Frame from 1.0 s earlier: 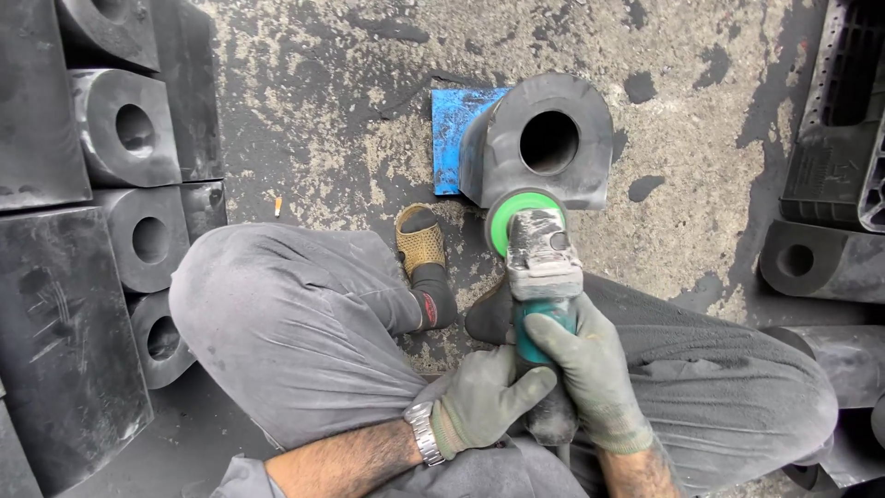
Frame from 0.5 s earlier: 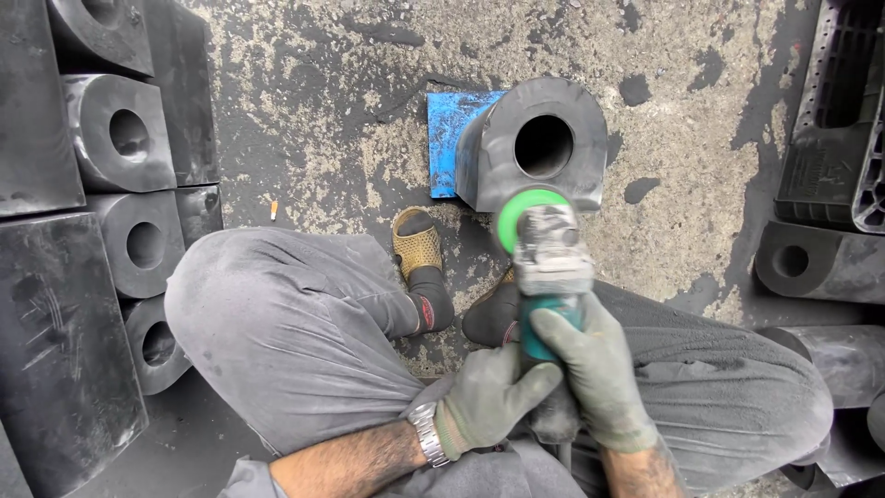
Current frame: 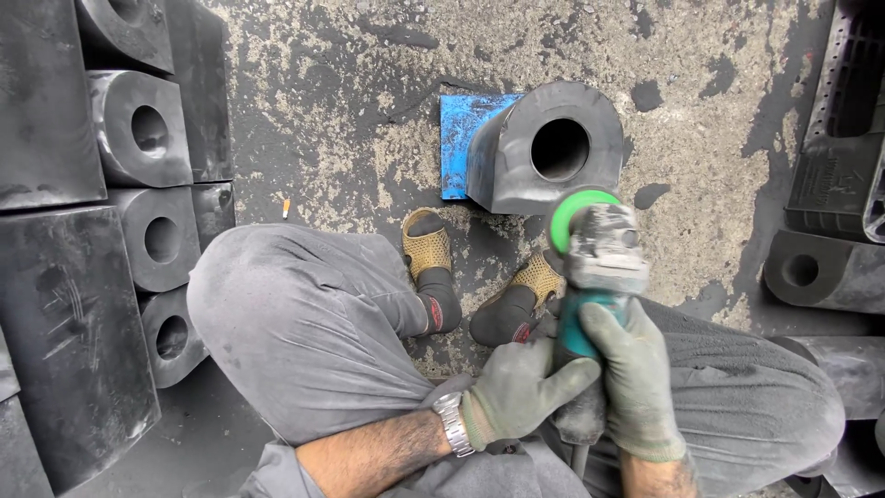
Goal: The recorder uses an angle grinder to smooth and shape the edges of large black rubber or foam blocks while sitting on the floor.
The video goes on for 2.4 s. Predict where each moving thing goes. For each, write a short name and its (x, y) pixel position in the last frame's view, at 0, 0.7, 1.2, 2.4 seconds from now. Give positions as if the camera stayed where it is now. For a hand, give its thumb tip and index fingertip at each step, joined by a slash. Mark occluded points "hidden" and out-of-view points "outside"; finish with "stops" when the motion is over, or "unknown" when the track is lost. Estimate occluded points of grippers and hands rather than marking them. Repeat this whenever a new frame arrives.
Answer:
teal angle grinder with green disc: (599, 292) (594, 293) (634, 302) (621, 307)
left hand: (593, 374)/(557, 372) (586, 383)/(580, 370) (616, 386)/(617, 374) (614, 390)/(575, 377)
right hand: (591, 306)/(583, 286) (583, 309)/(572, 290) (637, 307)/(617, 290) (643, 302)/(603, 294)

